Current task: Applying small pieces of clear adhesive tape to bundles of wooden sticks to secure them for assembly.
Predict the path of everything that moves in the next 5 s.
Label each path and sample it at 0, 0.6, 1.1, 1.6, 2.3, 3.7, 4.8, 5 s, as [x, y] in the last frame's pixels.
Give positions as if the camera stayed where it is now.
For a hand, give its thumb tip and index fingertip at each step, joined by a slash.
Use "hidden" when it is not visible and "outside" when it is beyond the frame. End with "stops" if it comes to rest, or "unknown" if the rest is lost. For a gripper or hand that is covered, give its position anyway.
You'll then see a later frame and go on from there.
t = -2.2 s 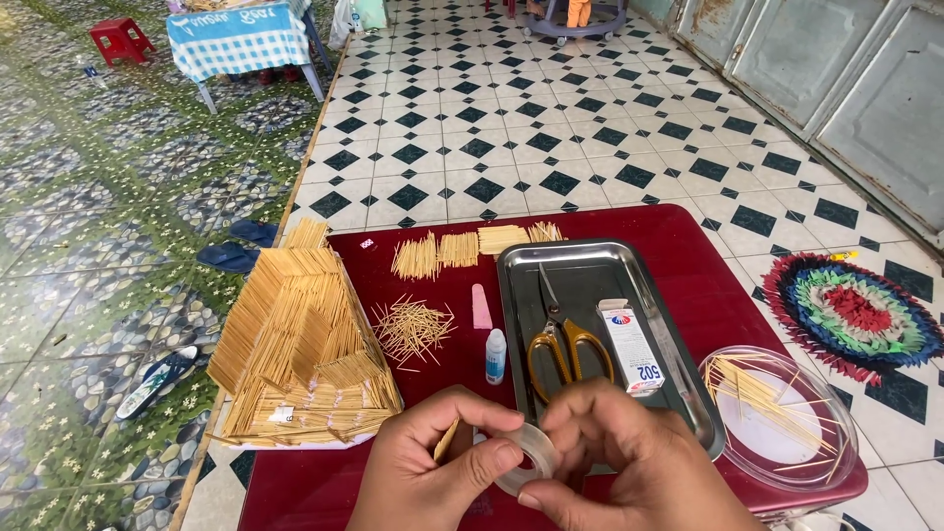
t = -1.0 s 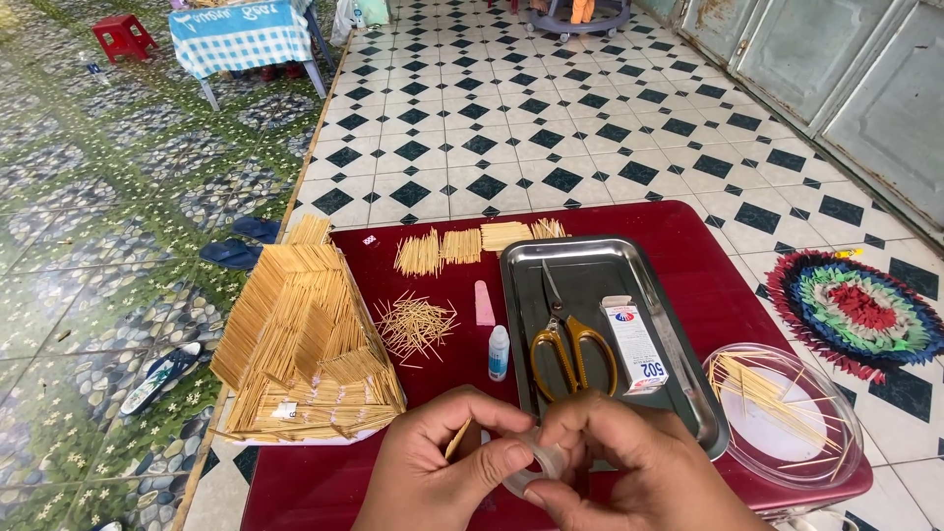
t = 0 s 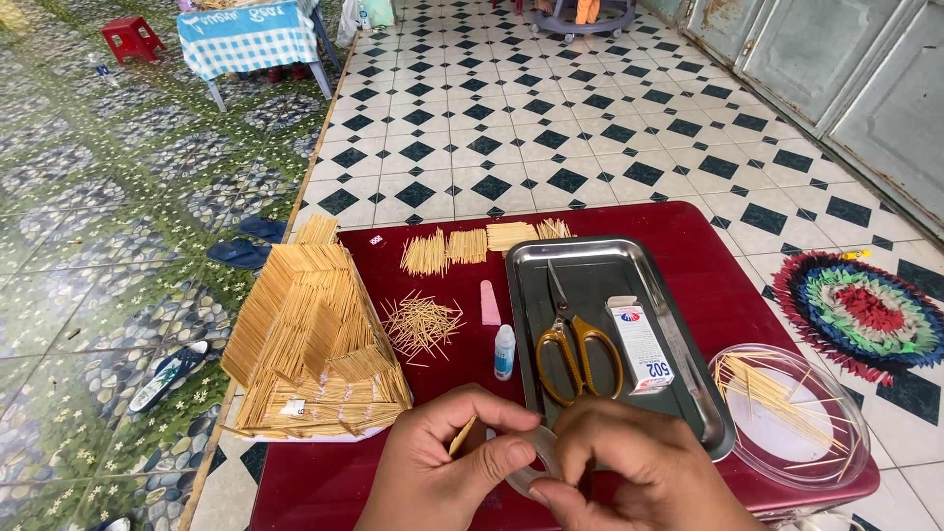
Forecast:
right hand: [528, 487]/[572, 491] [535, 493]/[562, 470] [537, 498]/[546, 452] [533, 497]/[542, 459] [537, 491]/[560, 475] [540, 493]/[555, 456] [533, 491]/[549, 447] [532, 491]/[548, 446]

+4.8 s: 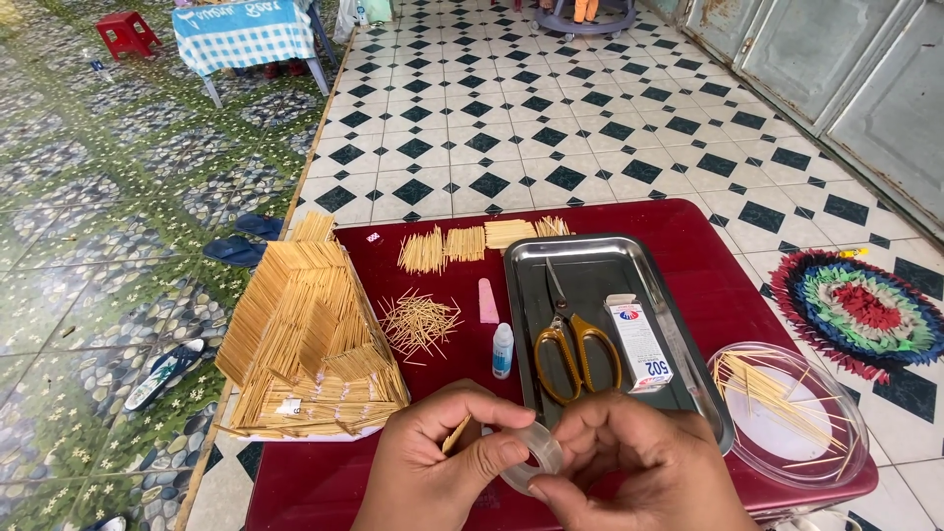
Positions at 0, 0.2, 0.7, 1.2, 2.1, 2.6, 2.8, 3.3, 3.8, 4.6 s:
roll of clear tape: [529, 456] [527, 453] [526, 457] [522, 457] [518, 444] [519, 464] [525, 475] [527, 487] [523, 484] [519, 483]
left hand: [528, 438]/[530, 419] [525, 438]/[525, 416] [527, 438]/[529, 417] [521, 436]/[524, 418] [515, 431]/[520, 399] [519, 440]/[528, 423] [525, 451]/[535, 435] [536, 465]/[543, 451] [529, 463]/[537, 447] [525, 460]/[533, 448]
right hand: [532, 491]/[547, 446] [530, 491]/[546, 445] [532, 487]/[546, 452] [526, 490]/[536, 441] [516, 493]/[541, 430] [544, 463]/[529, 438] [551, 478]/[540, 459] [545, 470]/[565, 488] [553, 474]/[561, 483] [546, 478]/[558, 485]

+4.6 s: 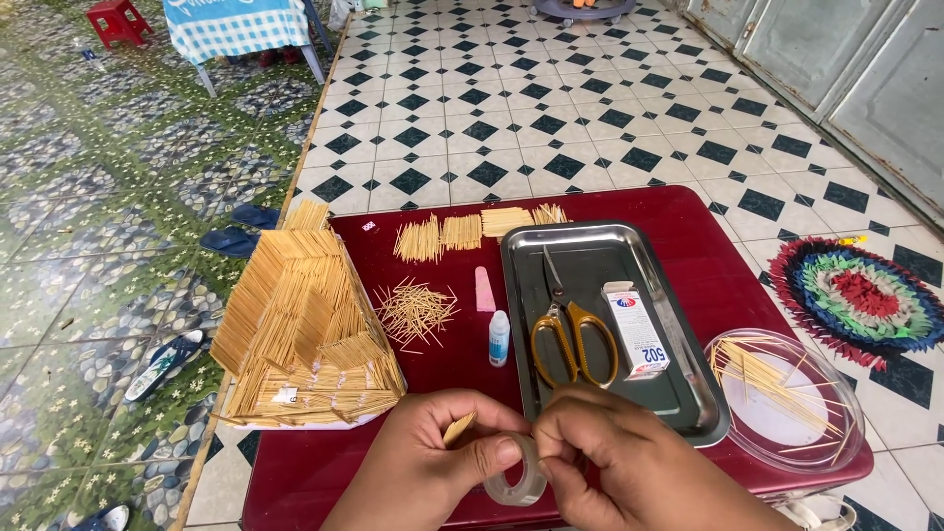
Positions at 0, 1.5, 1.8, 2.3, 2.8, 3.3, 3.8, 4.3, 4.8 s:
roll of clear tape: [515, 469] [551, 396] [548, 403] [531, 432] [526, 435] [528, 429] [515, 420] [514, 429] [520, 431]
left hand: [521, 447]/[529, 434] [441, 472]/[468, 427] [471, 428]/[470, 393] [526, 417]/[527, 410] [521, 411]/[517, 429] [520, 403]/[519, 426] [500, 391]/[508, 409] [495, 392]/[501, 417] [501, 387]/[506, 405]
right hand: [541, 464]/[554, 471] [548, 418]/[562, 424] [542, 427]/[570, 436] [532, 461]/[550, 466] [528, 461]/[552, 468] [528, 450]/[555, 464] [514, 459]/[525, 446] [519, 448]/[542, 459] [523, 449]/[535, 460]

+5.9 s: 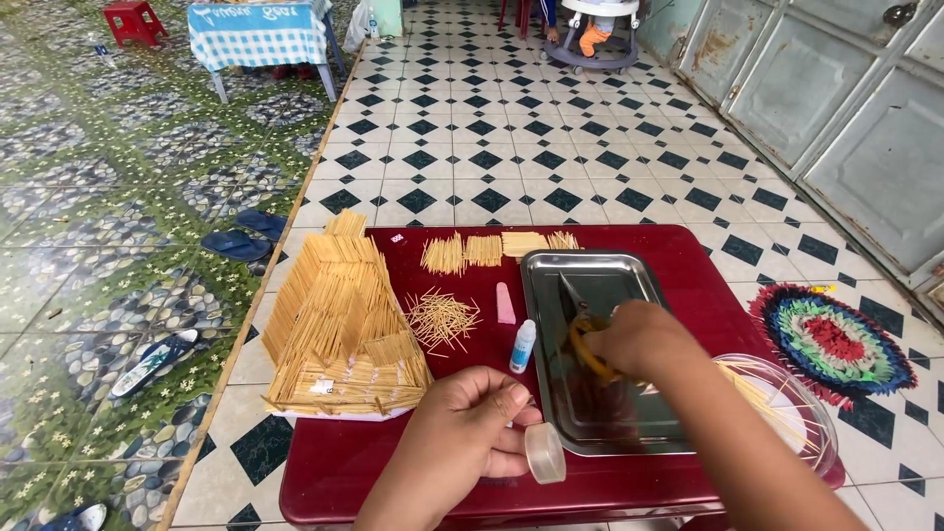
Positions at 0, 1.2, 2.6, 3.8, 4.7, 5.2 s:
roll of clear tape: [544, 453] [543, 481] [539, 484] [552, 480] [501, 432] [444, 392]
gold-handled scissors: [586, 330] [698, 435] [681, 401] [588, 366] stops
left hand: [522, 389]/[529, 405] [528, 411]/[532, 421] [522, 395]/[526, 412] [521, 381]/[540, 409] [444, 353]/[486, 347] [357, 332]/[409, 310]
right hand: [587, 342]/[611, 360] [687, 463]/[698, 465] [669, 402]/[672, 426] [549, 417]/[542, 423] [611, 437]/[611, 456] [484, 521]/[502, 525]

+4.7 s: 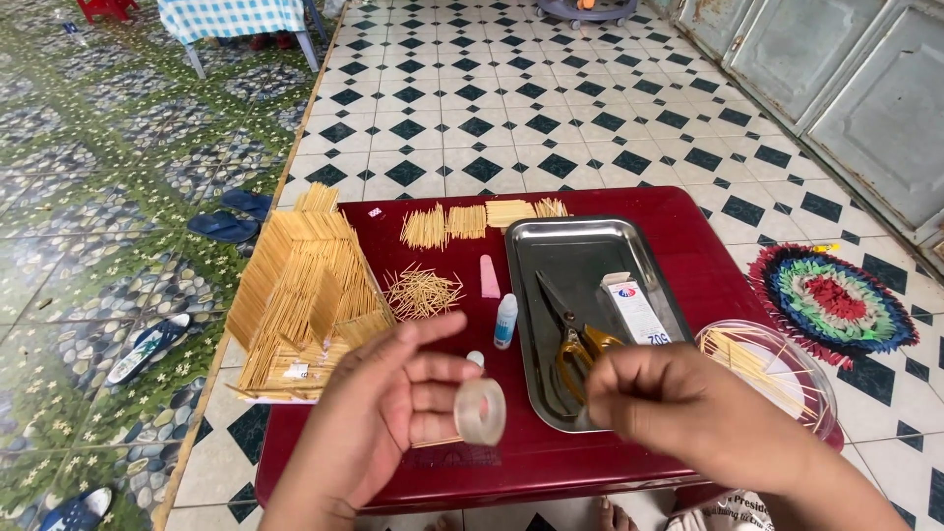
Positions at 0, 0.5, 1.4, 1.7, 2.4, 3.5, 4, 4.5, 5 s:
roll of clear tape: [479, 412] [419, 371] [430, 378] [431, 377] [434, 380] stops
left hand: [415, 331]/[463, 322] [318, 312]/[380, 286] [341, 315]/[397, 290] [345, 314]/[399, 290] [349, 314]/[403, 292] [362, 317]/[411, 295] stops
right hand: [597, 412]/[597, 431] [469, 499]/[487, 502] [534, 441]/[557, 446] [527, 422]/[528, 439] [551, 395]/[527, 390] [541, 422]/[533, 388] [519, 423]/[505, 404] [484, 445]/[473, 430] [487, 428]/[502, 436]

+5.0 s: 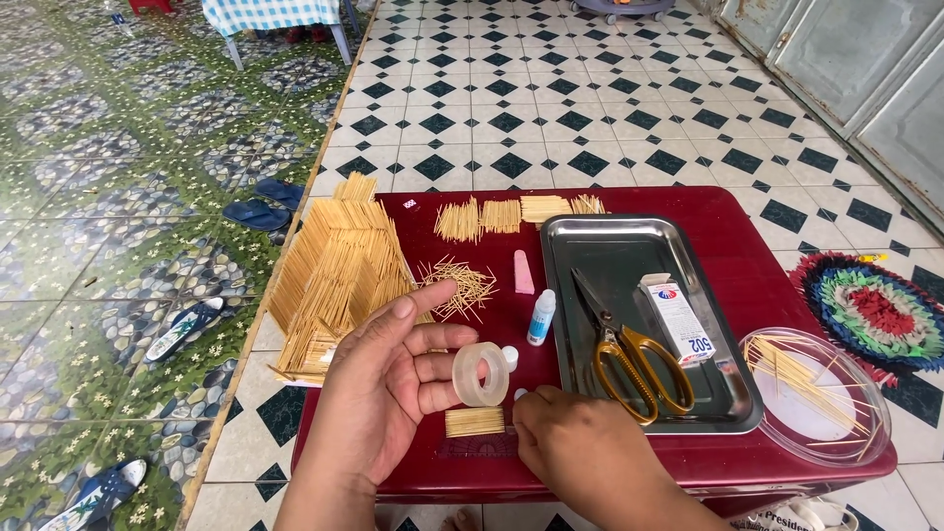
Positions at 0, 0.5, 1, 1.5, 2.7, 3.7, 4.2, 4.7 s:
roll of clear tape: [481, 375] [480, 375] [486, 378] [506, 383] [562, 380] [554, 389] [552, 399] [499, 441]
left hand: [407, 303]/[454, 285] [406, 303]/[453, 287] [415, 306]/[460, 288] [452, 320]/[481, 293] [532, 349]/[528, 303] [525, 368]/[529, 325] [526, 381]/[530, 347] [453, 429]/[433, 417]
right hand: [521, 424]/[536, 433] [526, 426]/[539, 434] [570, 420]/[581, 437] [543, 423]/[551, 377] [546, 411]/[564, 343] [543, 419]/[547, 363] [541, 424]/[546, 384] [497, 463]/[517, 464]

